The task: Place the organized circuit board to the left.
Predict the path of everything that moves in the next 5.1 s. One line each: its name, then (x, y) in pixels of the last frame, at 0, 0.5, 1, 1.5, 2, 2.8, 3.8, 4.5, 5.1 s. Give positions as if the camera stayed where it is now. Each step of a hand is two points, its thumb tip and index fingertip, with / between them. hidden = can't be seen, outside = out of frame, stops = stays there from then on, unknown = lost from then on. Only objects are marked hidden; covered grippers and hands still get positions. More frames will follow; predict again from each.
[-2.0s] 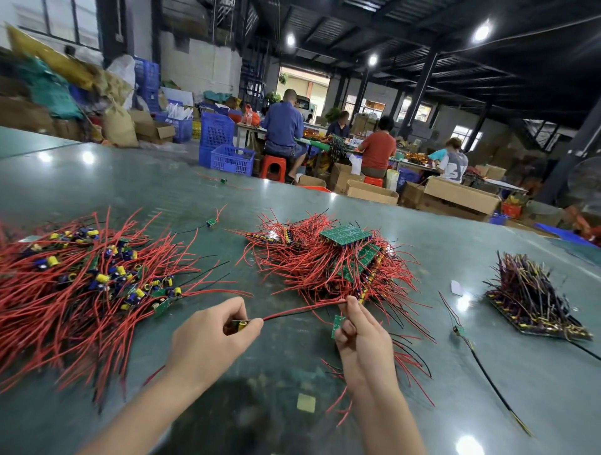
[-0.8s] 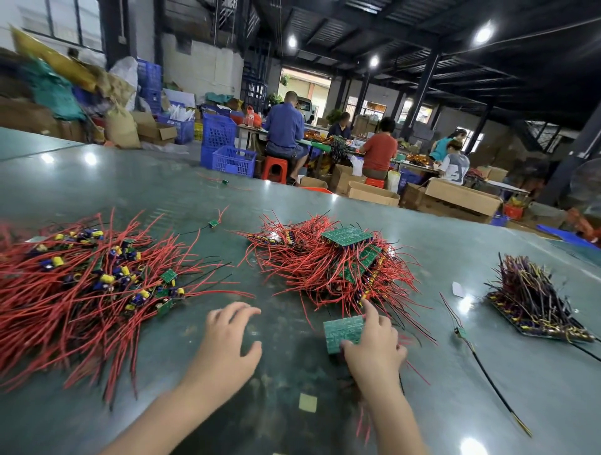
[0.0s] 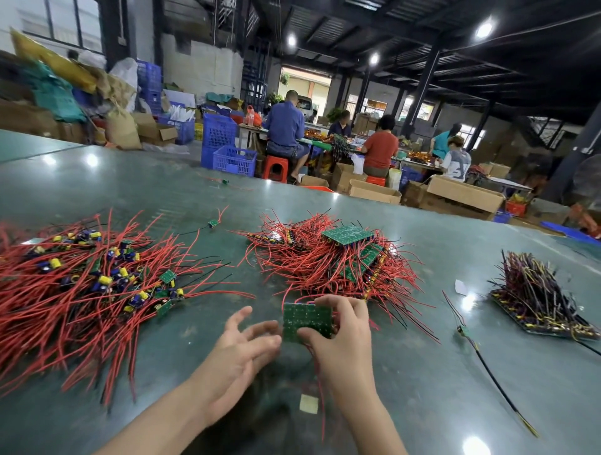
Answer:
green circuit board with red and black wires: (307, 322) (273, 319) (266, 310) (270, 317) (297, 300) (280, 308) (276, 315) (273, 319) (280, 309)
left hand: (283, 349)/(264, 307) (273, 329)/(278, 312) (262, 310)/(262, 287) (267, 317)/(269, 278) (270, 323)/(280, 300) (271, 319)/(273, 303) (269, 321)/(279, 308) (264, 318)/(268, 305) (276, 327)/(273, 299)
right hand: (298, 332)/(309, 304) (288, 315)/(300, 288) (282, 315)/(286, 296) (280, 323)/(280, 306) (301, 310)/(299, 294) (283, 318)/(277, 301) (280, 322)/(277, 308) (274, 326)/(275, 321) (291, 310)/(285, 307)

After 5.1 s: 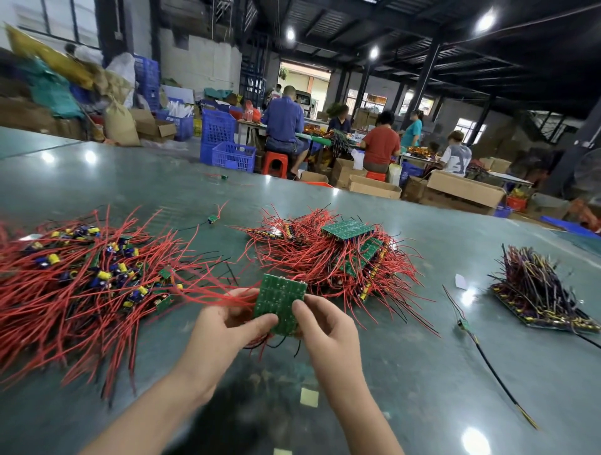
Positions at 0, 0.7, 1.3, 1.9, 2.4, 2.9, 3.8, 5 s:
green circuit board with red and black wires: (280, 303) (287, 297) (282, 303) (278, 312) (278, 313) (249, 293) (271, 319) (267, 323)
circuit board strip with yellow components: hidden hidden hidden hidden hidden (369, 298) (414, 354) (414, 354)
left hand: (275, 321)/(272, 293) (253, 301)/(240, 272) (273, 320)/(274, 303) (273, 326)/(272, 312) (270, 325)/(268, 320) (257, 309)/(253, 302) (270, 335)/(265, 319) (268, 329)/(272, 317)
right hand: (290, 304)/(284, 301) (301, 305)/(299, 292) (290, 314)/(289, 298) (283, 319)/(279, 316) (281, 321)/(279, 314) (354, 300)/(358, 290) (282, 322)/(271, 297) (274, 326)/(266, 310)

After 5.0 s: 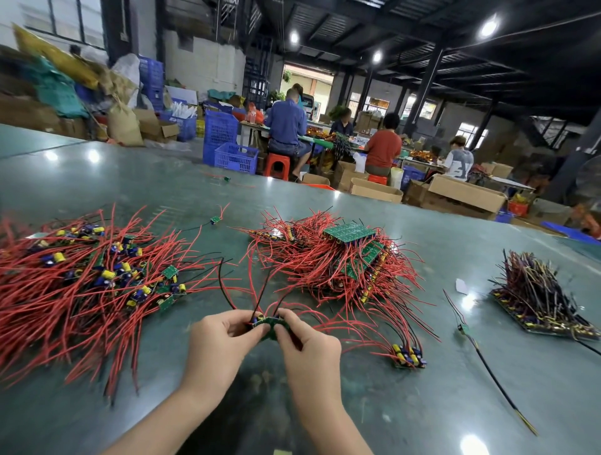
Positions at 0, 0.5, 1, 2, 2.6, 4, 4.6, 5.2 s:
green circuit board with red and black wires: (269, 324) (258, 311) (270, 317) (274, 314) (249, 297) (276, 328) (288, 312) (266, 328)
left hand: (270, 330)/(275, 318) (266, 316)/(269, 291) (271, 330)/(280, 285) (271, 324)/(259, 286) (250, 308)/(245, 281) (273, 323)/(275, 319) (265, 319)/(267, 316) (275, 327)/(273, 339)
right hand: (276, 327)/(269, 311) (357, 311)/(358, 285) (275, 322)/(276, 304) (281, 320)/(278, 330) (348, 314)/(353, 320) (280, 321)/(278, 320) (303, 309)/(301, 310) (275, 323)/(276, 319)

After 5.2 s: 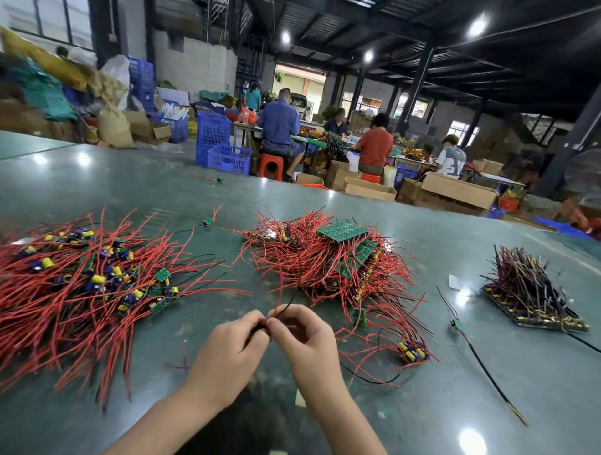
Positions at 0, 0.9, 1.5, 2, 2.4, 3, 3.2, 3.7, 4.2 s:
green circuit board with red and black wires: (258, 328) (244, 332) (248, 337) (242, 329) (244, 333) (237, 329) (234, 328) (234, 326) (234, 289)
left hand: (267, 327)/(266, 339) (273, 321)/(256, 344) (275, 330)/(276, 333) (270, 316)/(271, 331) (271, 323)/(273, 342) (260, 322)/(262, 323) (257, 321)/(259, 318) (253, 323)/(258, 335) (243, 301)/(242, 281)
right hand: (268, 323)/(268, 319) (280, 313)/(282, 305) (291, 307)/(286, 301) (297, 305)/(300, 300) (312, 304)/(316, 298) (329, 295)/(321, 296) (325, 295)/(320, 298) (331, 289)/(322, 284) (260, 317)/(236, 330)

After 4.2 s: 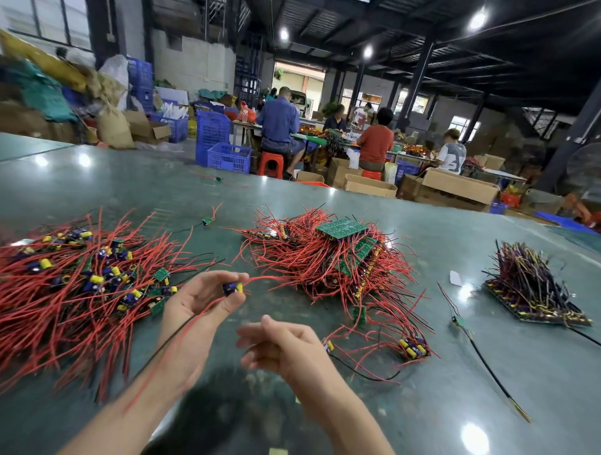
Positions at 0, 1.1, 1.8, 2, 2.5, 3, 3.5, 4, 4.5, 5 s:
green circuit board with red and black wires: (233, 288) (277, 327) (268, 324) (266, 323) (264, 328) (260, 325) (254, 321) (263, 325) (168, 268) (162, 278)
small wired circuit board: (328, 346) (328, 346) (328, 346) (328, 346) (328, 346) (328, 346) (328, 346) (328, 346) (328, 346) (279, 327)
left hand: (242, 300)/(240, 280) (279, 333)/(291, 327) (268, 319)/(275, 333) (270, 321)/(275, 334) (271, 327)/(275, 339) (267, 324)/(272, 335) (257, 319)/(264, 330) (266, 323)/(272, 330) (174, 266)/(164, 261) (267, 320)/(267, 311)
right hand: (259, 316)/(236, 329) (283, 314)/(282, 319) (292, 312)/(292, 319) (310, 302)/(307, 315) (324, 304)/(319, 309) (341, 300)/(340, 302) (342, 291)/(336, 292) (357, 292)/(354, 298) (347, 322)/(333, 301) (287, 326)/(286, 320)

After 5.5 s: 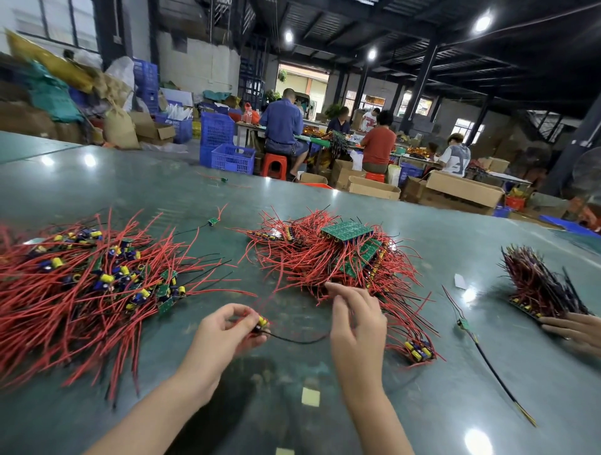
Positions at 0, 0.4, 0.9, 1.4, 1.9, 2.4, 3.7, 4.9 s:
small wired circuit board: (260, 325) (267, 322) (275, 324) (285, 323) (275, 337) (273, 342) (256, 333) (246, 334)
left hand: (254, 315)/(257, 319) (240, 297)/(269, 318) (258, 309)/(278, 321) (248, 299)/(286, 319) (279, 333)/(295, 331) (278, 331)/(294, 335) (282, 319)/(275, 340) (279, 324)/(252, 338)
right hand: (338, 294)/(321, 284) (267, 338)/(266, 293) (272, 331)/(269, 308) (288, 312)/(287, 306) (276, 320)/(271, 316) (285, 314)/(274, 316) (294, 308)/(294, 327) (294, 312)/(293, 313)

